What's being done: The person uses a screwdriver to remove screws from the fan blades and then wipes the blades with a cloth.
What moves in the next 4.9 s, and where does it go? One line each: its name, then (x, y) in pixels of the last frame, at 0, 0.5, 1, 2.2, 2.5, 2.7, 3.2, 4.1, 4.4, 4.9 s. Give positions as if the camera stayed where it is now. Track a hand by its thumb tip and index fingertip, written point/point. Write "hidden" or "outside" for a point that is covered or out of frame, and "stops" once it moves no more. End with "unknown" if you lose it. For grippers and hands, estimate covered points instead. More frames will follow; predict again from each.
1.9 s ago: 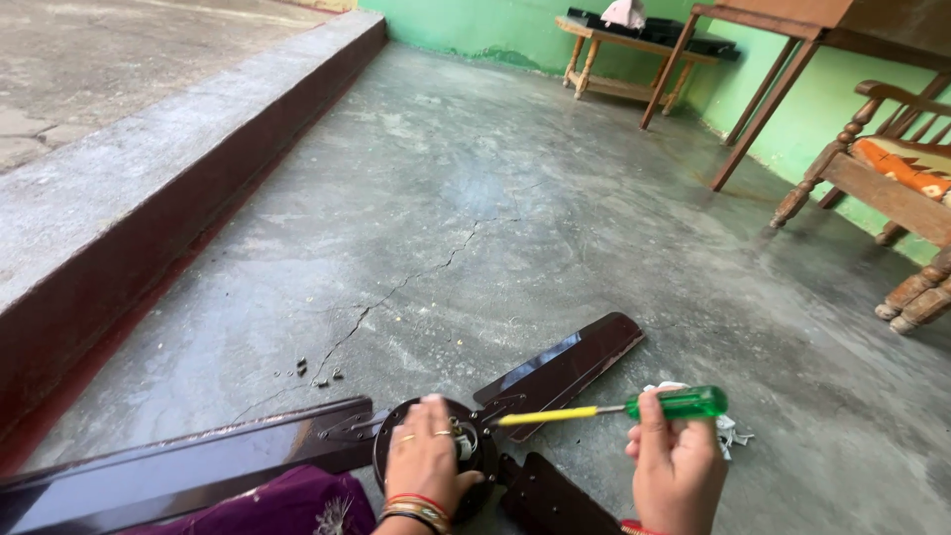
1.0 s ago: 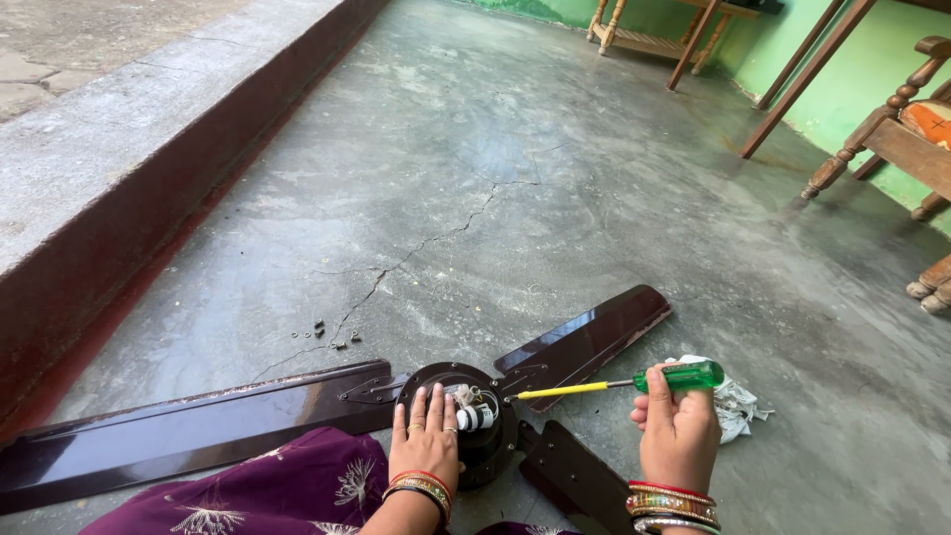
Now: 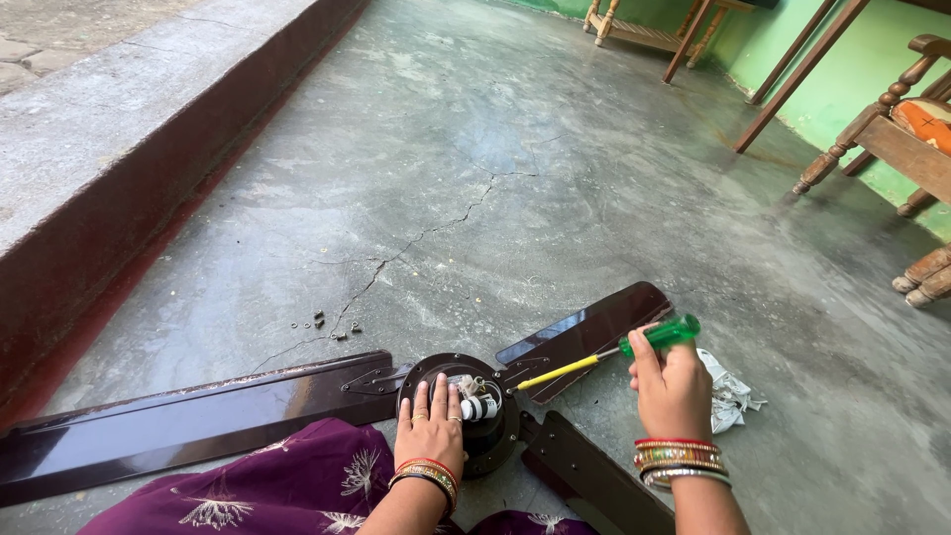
green-handled screwdriver with yellow shaft: (608, 354) (595, 339) (583, 331) (584, 329) (582, 329) (582, 328) (582, 327) (590, 331) stops
left hand: (462, 450)/(451, 384) (452, 433)/(452, 381) (455, 445)/(451, 385) unknown
right hand: (634, 333)/(638, 341) (611, 318)/(629, 325) (600, 302)/(617, 308) (607, 290)/(621, 304) (606, 292)/(623, 306) (604, 291)/(621, 303) (603, 285)/(639, 287) (618, 286)/(649, 288) stops

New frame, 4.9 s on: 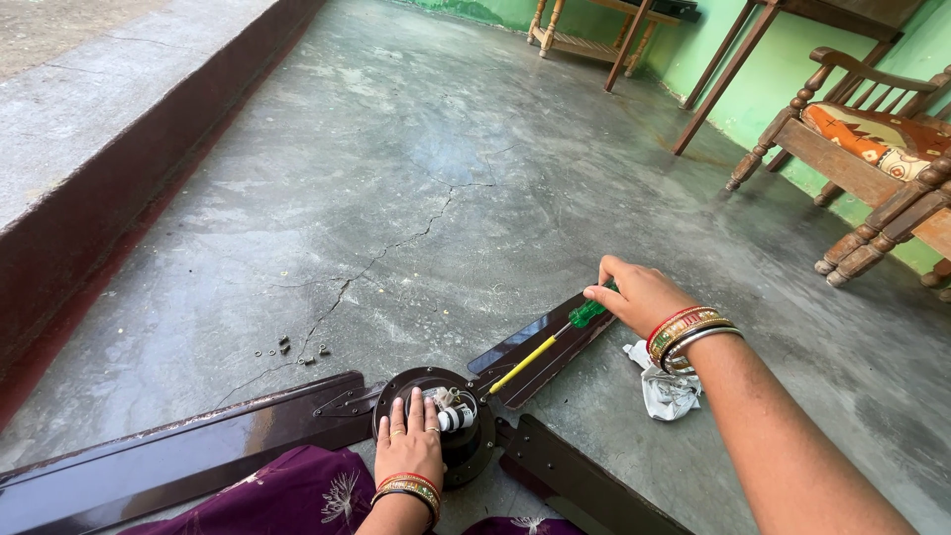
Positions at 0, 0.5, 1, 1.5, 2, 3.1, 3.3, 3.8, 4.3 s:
green-handled screwdriver with yellow shaft: (560, 333) (538, 331) (561, 338) (562, 336) (559, 336) (571, 341) (567, 338) (575, 348) (563, 356)
right hand: (586, 293)/(606, 291) (552, 285)/(578, 281) (589, 293)/(616, 301) (590, 290)/(617, 298) (587, 286)/(613, 300) (594, 310)/(622, 308) (590, 305)/(617, 303) (606, 326)/(623, 316) (573, 364)/(592, 340)

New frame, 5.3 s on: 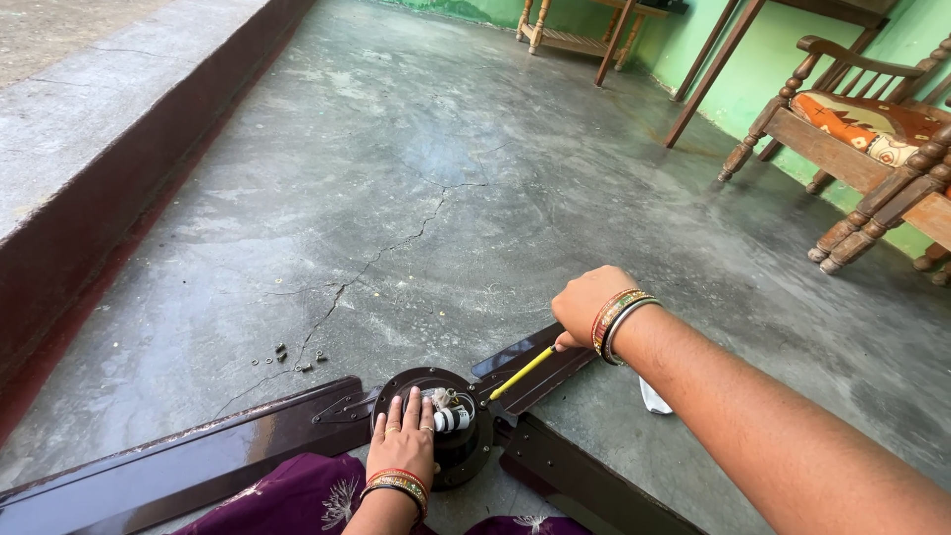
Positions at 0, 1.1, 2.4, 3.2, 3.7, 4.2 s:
right hand: (559, 351)/(585, 325) (546, 338)/(566, 336) (543, 323)/(549, 324) (557, 320)/(568, 327) (562, 323)/(567, 327) (570, 327)/(570, 324)

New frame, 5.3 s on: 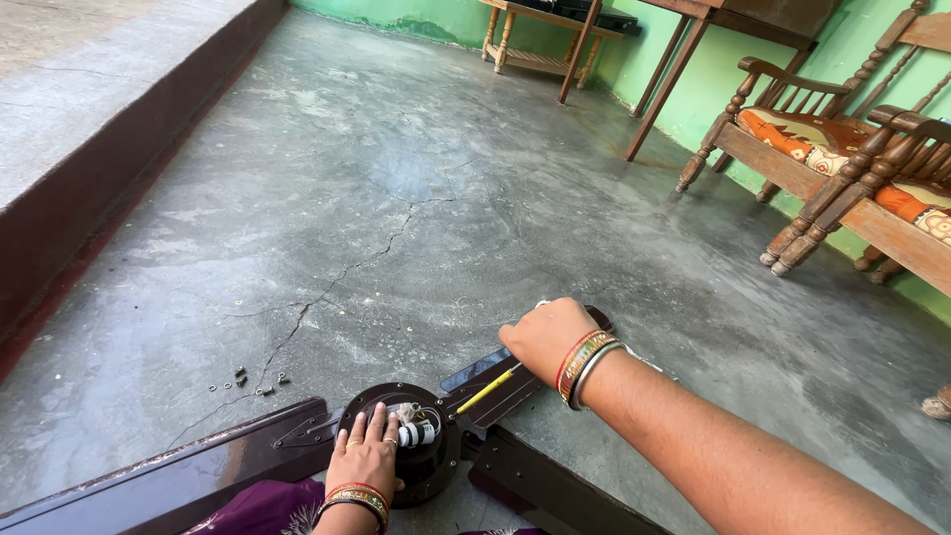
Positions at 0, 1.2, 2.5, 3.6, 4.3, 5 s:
green-handled screwdriver with yellow shaft: (516, 369) (510, 364) (522, 380) (600, 419) (628, 480) (571, 420)
right hand: (523, 343)/(527, 345) (529, 343)/(532, 345) (539, 362)/(541, 368) (613, 429)/(619, 427) (635, 499)/(630, 489) (452, 424)/(460, 417)

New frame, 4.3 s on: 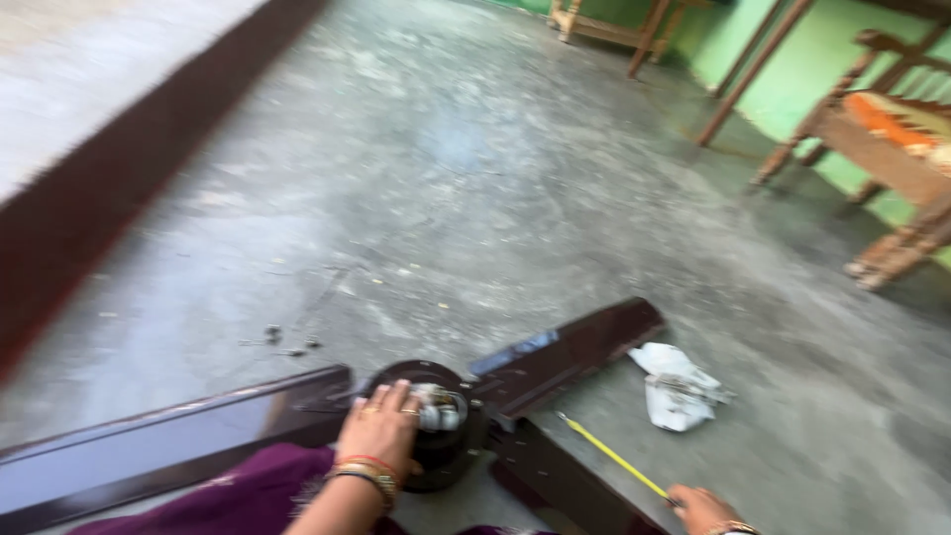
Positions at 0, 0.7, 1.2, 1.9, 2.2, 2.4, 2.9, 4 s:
green-handled screwdriver with yellow shaft: (658, 492) (607, 441) stops
right hand: (661, 507)/(656, 495) (475, 407)/(484, 401) (472, 405)/(481, 402) (473, 402)/(483, 396) (481, 401)/(475, 393) (480, 402)/(482, 389) (477, 401)/(475, 392) (473, 397)/(478, 395)

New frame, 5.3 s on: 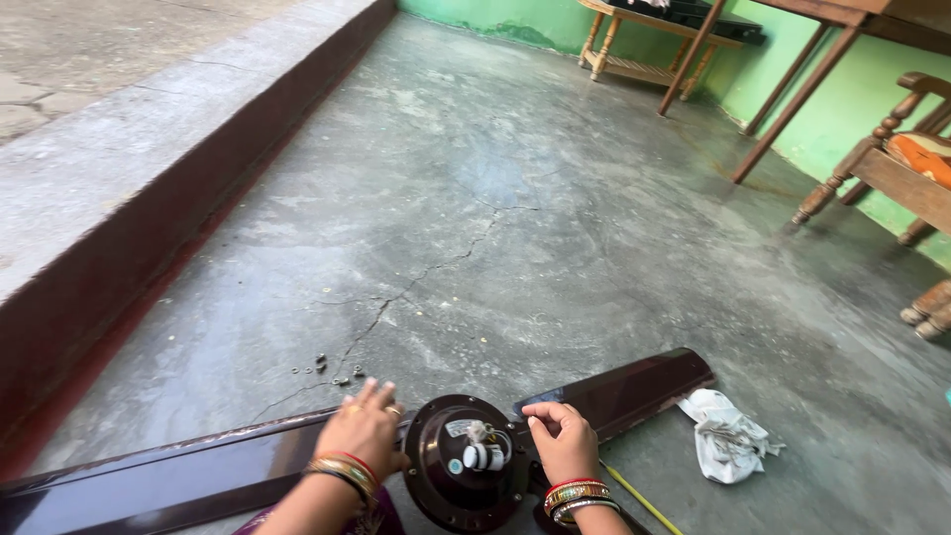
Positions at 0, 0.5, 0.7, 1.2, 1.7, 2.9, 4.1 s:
green-handled screwdriver with yellow shaft: (658, 514) (658, 514) (658, 514) (658, 514) (658, 514) (658, 514) (609, 455)
small metal screw: (525, 421) (397, 380) (355, 378) (334, 375) hidden hidden hidden
left hand: (406, 466)/(398, 405) (297, 424)/(283, 381) (303, 415)/(286, 365) (309, 414)/(291, 373) (305, 418)/(290, 372) (480, 502)/(488, 417) (534, 461)/(536, 444)
right hand: (531, 418)/(527, 409) (401, 384)/(395, 374) (362, 380)/(352, 369) (343, 374)/(329, 354) (334, 379)/(322, 352) (673, 519)/(675, 504) (626, 468)/(599, 445)

